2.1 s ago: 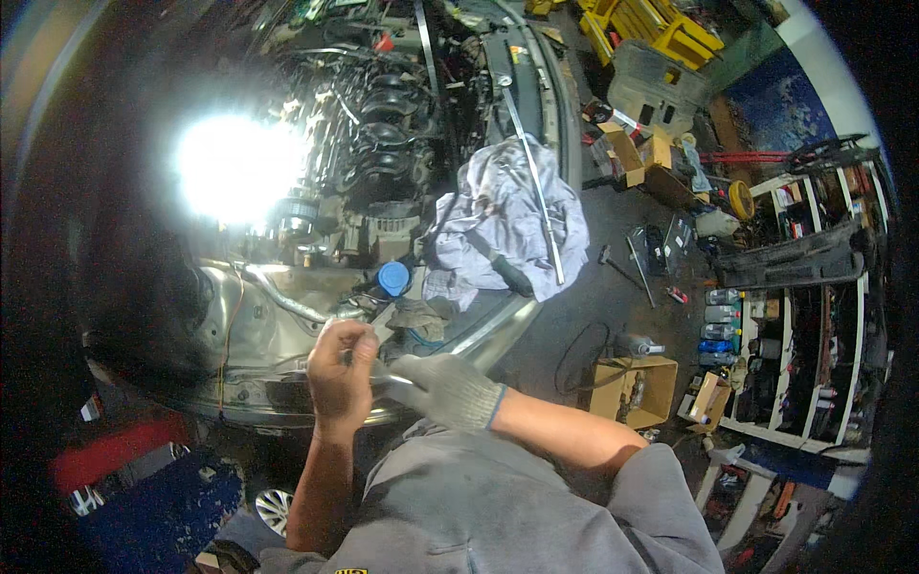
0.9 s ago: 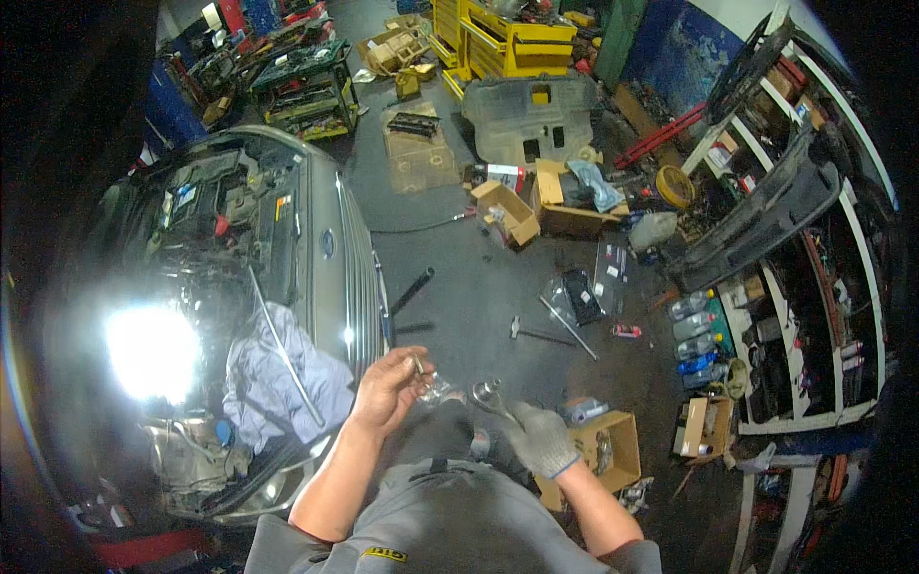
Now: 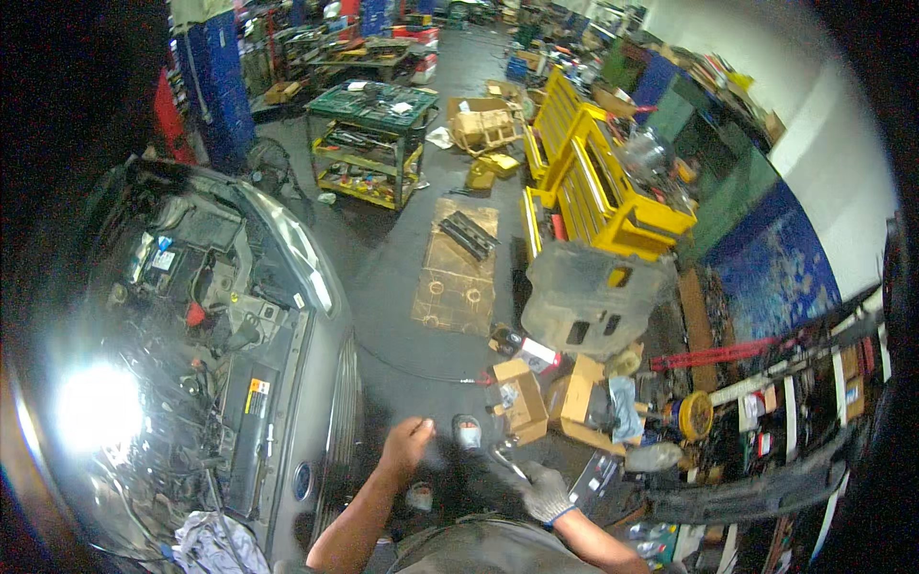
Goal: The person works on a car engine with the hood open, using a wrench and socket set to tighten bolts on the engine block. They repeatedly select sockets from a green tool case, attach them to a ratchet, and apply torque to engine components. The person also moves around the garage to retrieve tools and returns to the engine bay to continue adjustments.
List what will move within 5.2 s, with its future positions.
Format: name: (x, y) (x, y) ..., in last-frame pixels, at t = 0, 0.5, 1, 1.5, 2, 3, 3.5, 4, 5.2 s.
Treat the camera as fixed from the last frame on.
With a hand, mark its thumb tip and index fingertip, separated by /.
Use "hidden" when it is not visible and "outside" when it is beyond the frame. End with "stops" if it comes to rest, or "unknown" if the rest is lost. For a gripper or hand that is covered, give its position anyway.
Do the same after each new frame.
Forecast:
chrome ratchet wrench: (515, 471) (486, 296) (461, 205) (419, 172) (384, 129) (354, 121) stops
small chrome socket: (429, 429) (403, 315) (388, 228) (352, 150) (331, 116) (339, 105) hidden hidden hidden
left hand: (430, 424)/(427, 436) (400, 373)/(398, 366) (391, 227)/(385, 227) (355, 152)/(353, 149) (333, 116)/(330, 116) (339, 106)/(339, 106) stops
right hand: (509, 476)/(516, 469) (491, 307)/(487, 294) (456, 208)/(463, 207) (415, 174)/(419, 175) (383, 128)/(387, 131) (349, 119)/(355, 124) stops

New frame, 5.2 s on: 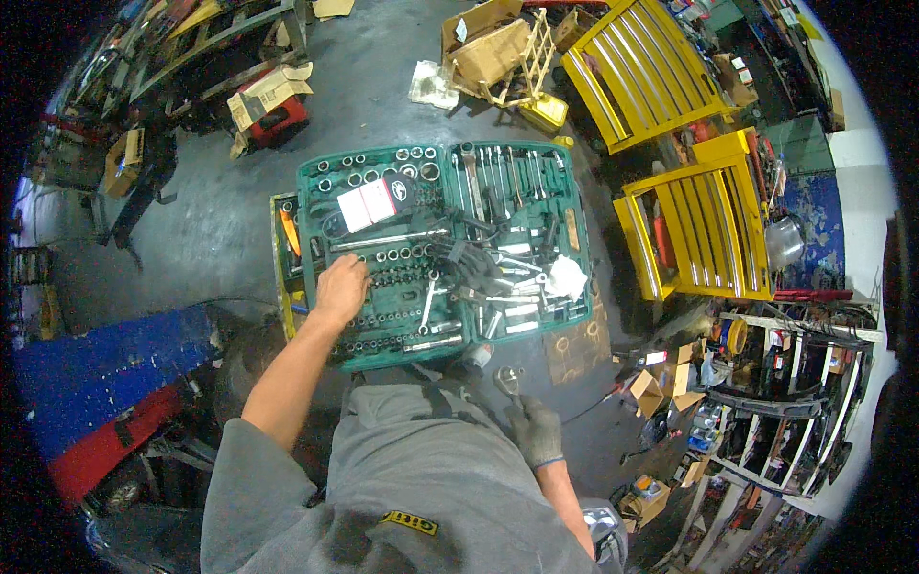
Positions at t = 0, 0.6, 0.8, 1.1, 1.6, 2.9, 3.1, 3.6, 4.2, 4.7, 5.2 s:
chrome ratchet wrench: (518, 403) (516, 404) (515, 406) (515, 410) (516, 412) (507, 403) (503, 399) (497, 398) (493, 403) stops
small chrome socket: hidden hidden hidden hidden hidden hidden hidden hidden hidden (351, 288) (333, 296)
left hand: (367, 281)/(360, 278) (355, 267)/(353, 262) (355, 272)/(356, 262) (359, 276)/(360, 267) (362, 274)/(360, 272) (306, 285)/(299, 289) (305, 305)/(300, 308) (325, 306)/(317, 303) (357, 290)/(354, 283) (346, 293)/(352, 283) (333, 297)/(337, 285)
right hand: (509, 408)/(518, 404) (508, 407)/(514, 401) (508, 408)/(513, 403) (508, 411)/(515, 411) (508, 411)/(514, 411) (500, 408)/(509, 404) (495, 405)/(504, 399) (488, 403)/(498, 396) (485, 408)/(493, 403) (481, 408)/(488, 399) (481, 401)/(489, 395)

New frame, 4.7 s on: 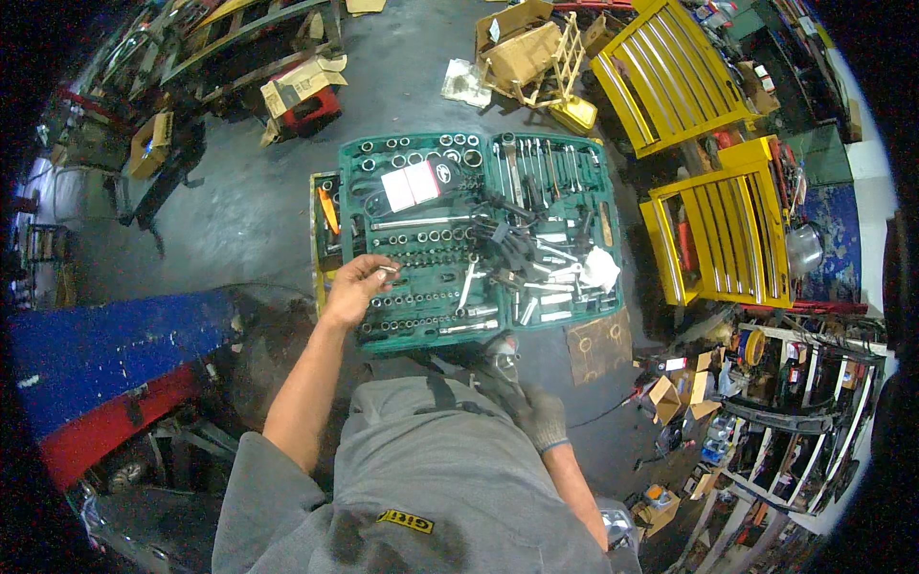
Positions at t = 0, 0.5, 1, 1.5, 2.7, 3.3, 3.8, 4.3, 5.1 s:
chrome ratchet wrench: (518, 390) (520, 386) (516, 382) (516, 381) (507, 350) (500, 345) (497, 343) (494, 346) (505, 364)
small chrome socket: (389, 268) (369, 276) (351, 282) (364, 289) (475, 325) (470, 325) (468, 323) (464, 325) (487, 341)
left hand: (383, 273)/(390, 263) (369, 277)/(374, 266) (362, 289)/(355, 269) (374, 296)/(365, 282) (470, 336)/(476, 324) (461, 336)/(460, 324) (461, 334)/(461, 322) (463, 332)/(450, 329) (388, 294)/(385, 290)
right hand: (512, 395)/(518, 387) (513, 388)/(520, 383) (511, 389)/(516, 377) (510, 385)/(516, 377) (509, 360)/(514, 347) (507, 360)/(509, 350) (503, 358)/(506, 348) (497, 359)/(502, 347) (498, 372)/(505, 361)

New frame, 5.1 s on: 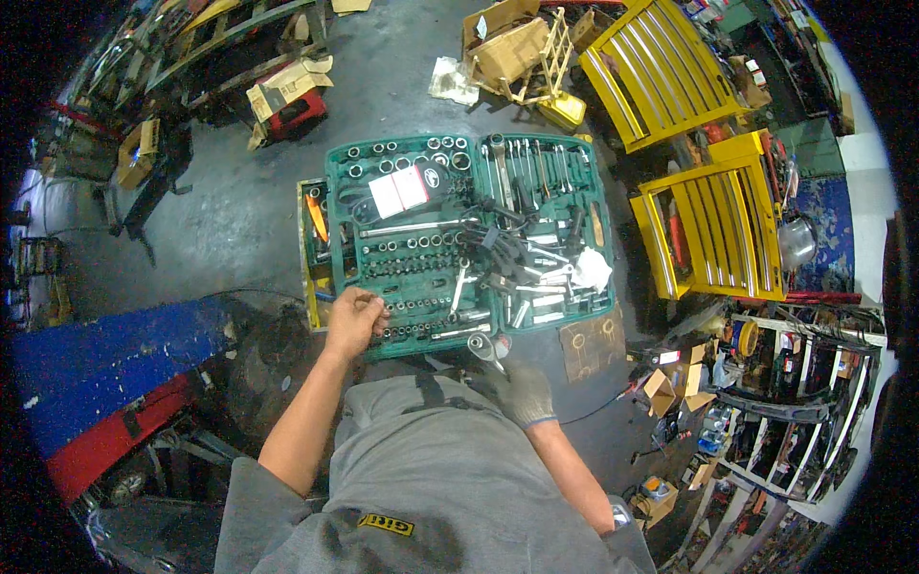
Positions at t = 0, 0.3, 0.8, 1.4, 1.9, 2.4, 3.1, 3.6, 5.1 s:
chrome ratchet wrench: (498, 367) (502, 371) (501, 374) (502, 376) (502, 378) (500, 376) (517, 395) (510, 374) (536, 401)
small chrome socket: (480, 344) (483, 349) (483, 351) (484, 353) (483, 352) (481, 352) (501, 369) (494, 350) (526, 373)
black belt in white-labelled sleeve: (401, 191) (401, 191) (401, 191) (401, 191) (401, 191) (401, 191) (406, 181) (308, 182) (389, 194)
bundle of black gloves and belt: (497, 245) (497, 245) (497, 245) (497, 245) (497, 245) (497, 245) (497, 245) (497, 245) (531, 224)
left hand: (379, 301)/(376, 297) (374, 292)/(368, 279) (379, 274)/(376, 263) (385, 279)/(382, 273) (382, 279)/(378, 273) (382, 305)/(375, 291) (385, 209)/(378, 165) (314, 210)/(282, 183) (512, 225)/(527, 206)
right hand: (492, 375)/(499, 364) (495, 380)/(503, 368) (494, 382)/(503, 373) (493, 383)/(502, 374) (492, 384)/(501, 373) (490, 381)/(501, 374) (512, 401)/(516, 388) (503, 385)/(508, 373) (529, 403)/(534, 398)

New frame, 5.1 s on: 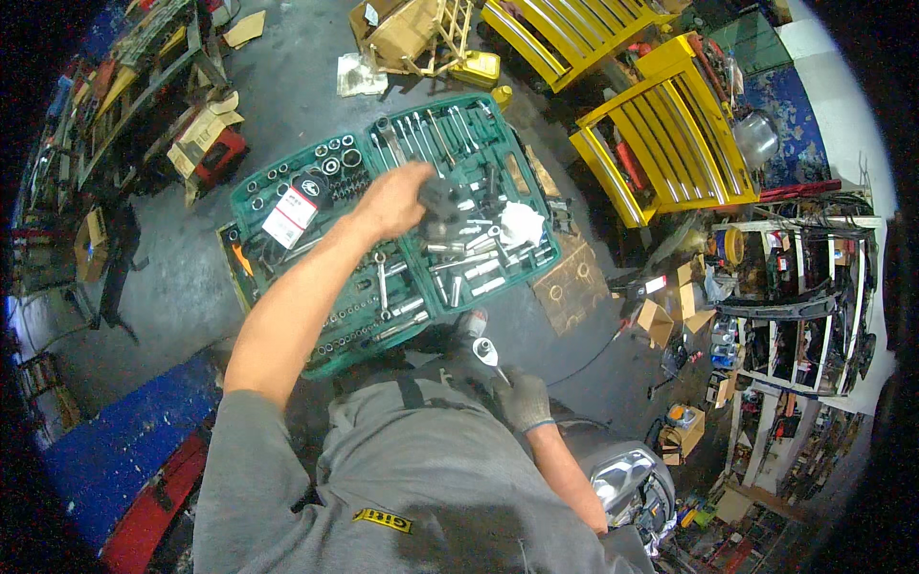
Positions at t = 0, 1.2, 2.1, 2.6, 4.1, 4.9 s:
chrome ratchet wrench: (503, 375) (503, 365) (495, 365) (489, 368) (457, 293) (437, 247)
small chrome socket: (484, 349) (484, 339) (470, 344) (465, 347) (431, 275) (416, 227)
bundle of black gloves and belt: (438, 198) (417, 176) stops
chrome combination wrench: (383, 286) (382, 287) (409, 294) stops
left hand: (416, 206)/(428, 181) (384, 282)/(371, 280) (405, 321)/(398, 309) (343, 314)/(335, 307) (319, 362)/(310, 354) (297, 386)/(290, 380)
right hand: (494, 379)/(501, 372) (497, 373)/(503, 364) (489, 376)/(496, 364) (482, 374)/(491, 369) (447, 301)/(457, 297) (432, 251)/(437, 244)

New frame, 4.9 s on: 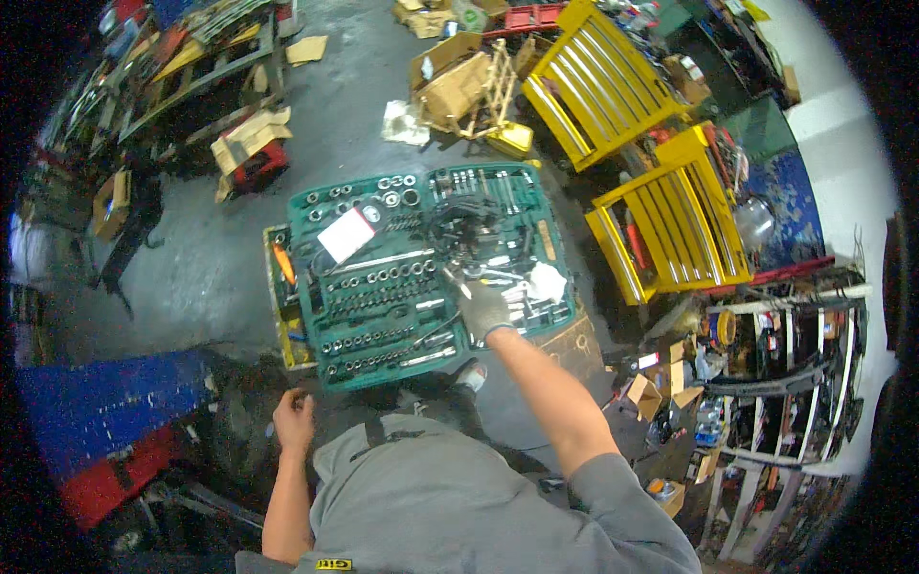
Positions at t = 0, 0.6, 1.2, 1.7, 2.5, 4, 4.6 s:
left hand: (309, 398)/(301, 391) (307, 390)/(298, 380) (454, 415)/(482, 368) (475, 409)/(500, 382) (340, 390)/(334, 375) (434, 380)/(428, 363) (513, 340)/(516, 315)
right hand: (464, 296)/(467, 291) (464, 296)/(470, 282) (410, 389)/(402, 369) (420, 376)/(414, 359) (471, 353)/(468, 355) (542, 360)/(534, 363) (567, 363)/(560, 360)

